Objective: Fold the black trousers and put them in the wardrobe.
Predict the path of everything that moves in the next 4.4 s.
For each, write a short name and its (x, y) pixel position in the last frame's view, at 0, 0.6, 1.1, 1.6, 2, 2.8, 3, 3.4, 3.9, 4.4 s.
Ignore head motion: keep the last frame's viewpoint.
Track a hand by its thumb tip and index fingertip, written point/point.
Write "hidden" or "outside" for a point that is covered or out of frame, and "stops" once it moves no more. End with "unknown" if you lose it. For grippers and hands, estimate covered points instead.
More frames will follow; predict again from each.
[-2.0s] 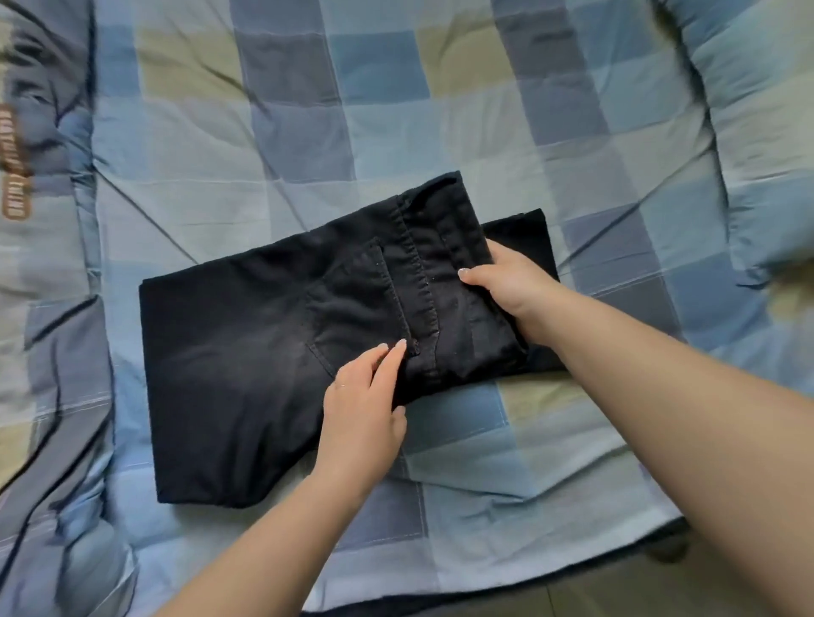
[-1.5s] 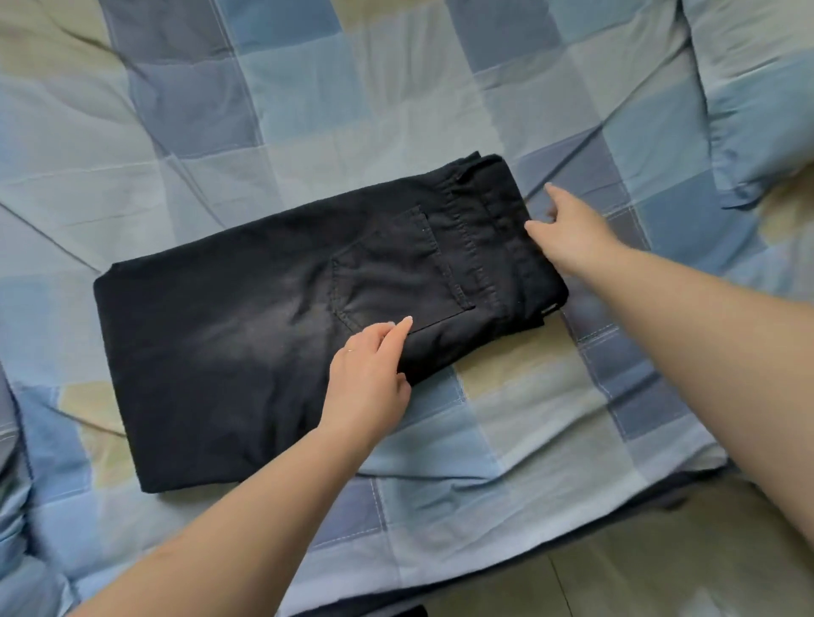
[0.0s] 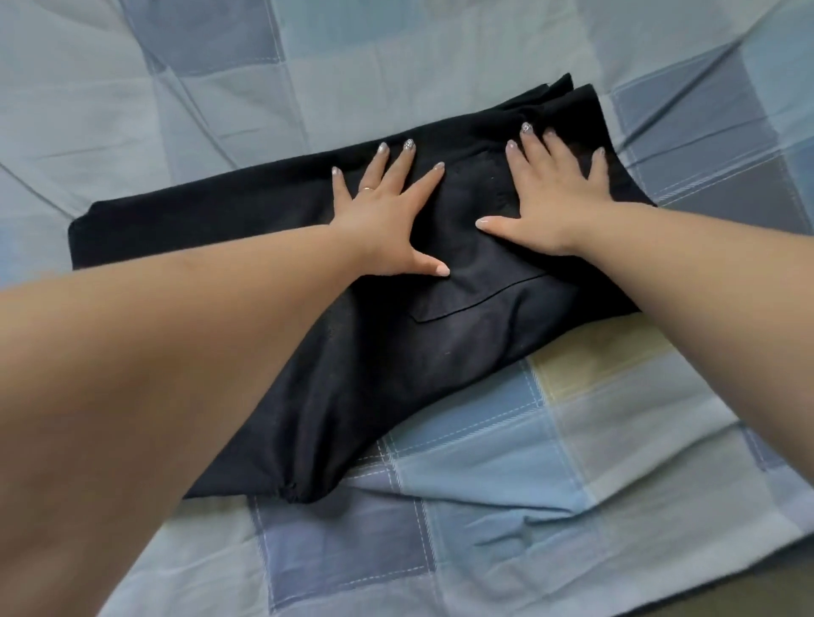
black trousers: (369, 299) (359, 281) (308, 336) (475, 385) (471, 325) (443, 343) (448, 349) (458, 311) (455, 305) (456, 319)
left hand: (445, 269)/(437, 161) (126, 392)/(142, 387) outside/(114, 397) (678, 337)/(590, 254) (440, 227)/(424, 199) (384, 299)/(357, 217) (361, 285)/(292, 223) (451, 410)/(415, 328) (458, 404)/(434, 343) (368, 362)/(344, 362)
right hand: (476, 216)/(515, 138) (373, 347)/(374, 298) (395, 394)/(388, 357) (538, 551)/(510, 544) (627, 336)/(589, 345) (415, 239)/(419, 166) (450, 238)/(469, 173) (504, 327)/(518, 253) (539, 296)/(583, 239) (535, 289)/(543, 286)

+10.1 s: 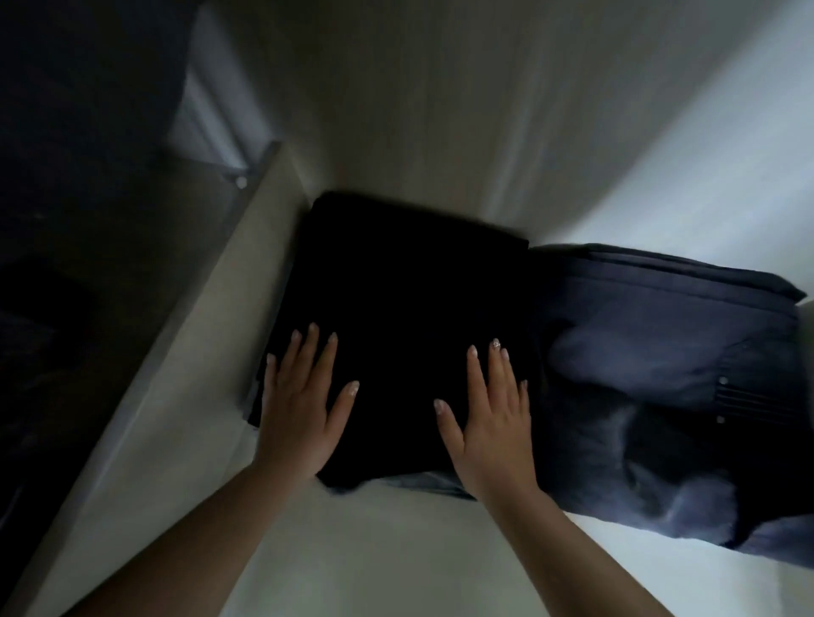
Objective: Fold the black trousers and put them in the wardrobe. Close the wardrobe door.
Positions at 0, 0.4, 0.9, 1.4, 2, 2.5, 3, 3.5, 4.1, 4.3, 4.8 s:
black trousers: (401, 343) (401, 333) (469, 597) (469, 597) (469, 597) (469, 597) (469, 597) (469, 597) hidden hidden hidden
left hand: (354, 376)/(332, 336) (361, 369)/(335, 328) outside/(394, 548) unknown

